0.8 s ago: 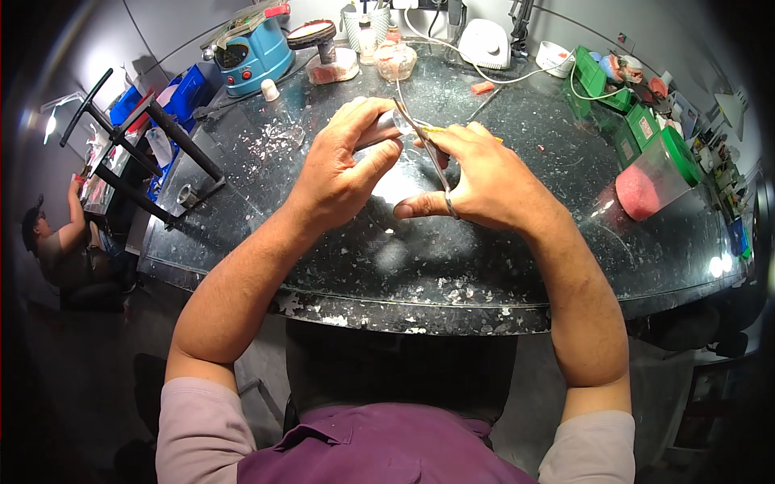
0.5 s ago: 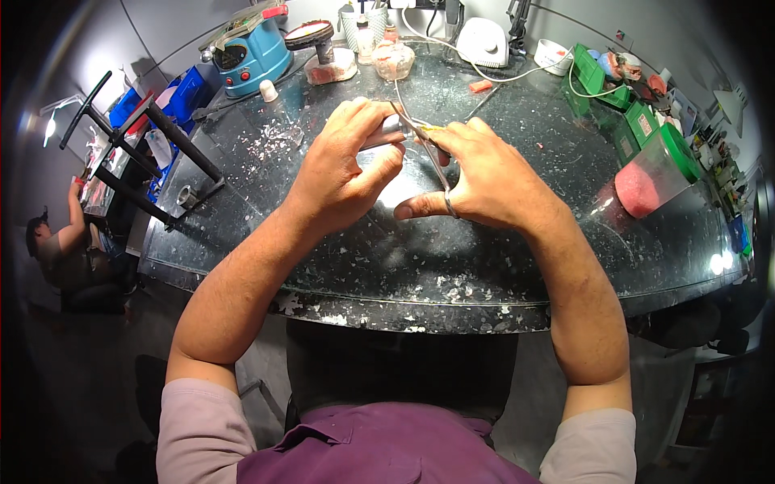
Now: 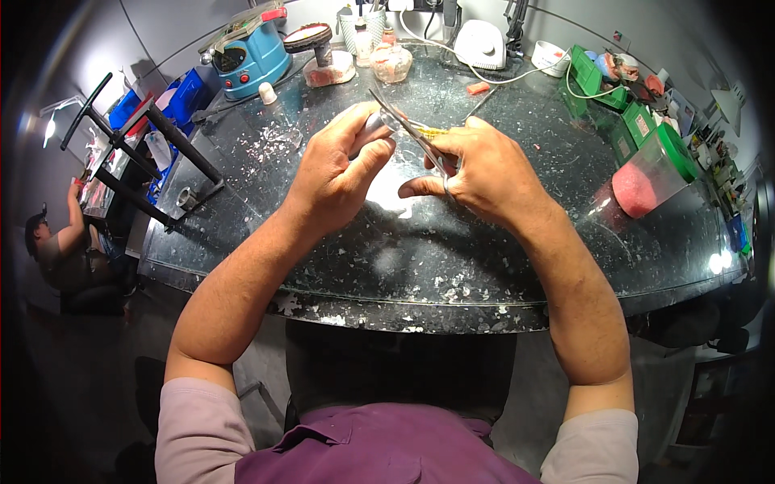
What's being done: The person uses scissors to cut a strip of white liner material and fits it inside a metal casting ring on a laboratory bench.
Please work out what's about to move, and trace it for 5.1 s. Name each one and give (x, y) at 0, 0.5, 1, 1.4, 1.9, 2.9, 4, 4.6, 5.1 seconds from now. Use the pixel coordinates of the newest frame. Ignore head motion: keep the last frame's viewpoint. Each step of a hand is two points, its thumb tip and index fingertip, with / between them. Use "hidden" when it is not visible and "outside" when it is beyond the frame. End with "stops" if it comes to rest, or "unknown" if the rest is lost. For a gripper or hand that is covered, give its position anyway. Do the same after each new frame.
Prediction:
metal scissors: (417, 136) (421, 138) (415, 149) (419, 153) (413, 144) (421, 141) (459, 140) (401, 153) (368, 168)
small silver metal tube: (373, 129) (366, 124) (372, 129) (380, 143) (369, 129) (319, 134) (385, 145) hidden hidden
left hand: (391, 138)/(392, 120) (383, 127)/(379, 120) (391, 135)/(384, 128) (397, 152)/(392, 131) (384, 133)/(381, 130) (321, 92)/(315, 156) (385, 131)/(395, 150) (396, 127)/(410, 136) (369, 136)/(373, 155)
right hand: (407, 198)/(442, 163) (399, 208)/(444, 175) (401, 224)/(431, 170) (404, 229)/(424, 157) (405, 211)/(446, 178) (403, 215)/(442, 175) (451, 172)/(437, 91) (406, 197)/(404, 103) (427, 147)/(435, 141)

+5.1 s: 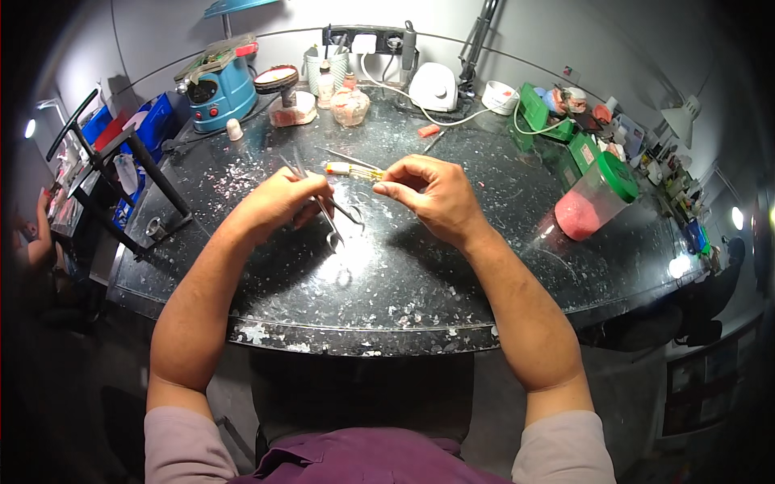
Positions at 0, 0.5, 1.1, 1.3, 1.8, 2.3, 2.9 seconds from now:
metal scissors: (325, 208) (347, 225) stops
small silver metal tube: hidden hidden (314, 191) (316, 191) (317, 191) (360, 213) (368, 218)
left hand: (327, 180)/(329, 197) (332, 189)/(315, 213) (347, 185)/(337, 199) (346, 183)/(337, 199) (347, 175)/(347, 190) (372, 216)/(371, 193) (375, 226)/(375, 195)
right hand: (378, 190)/(386, 184) (376, 197)/(390, 200) (371, 200)/(365, 190) (372, 194)/(363, 179) (384, 174)/(400, 187) (311, 23)/(318, 16) (329, 20)/(333, 22)

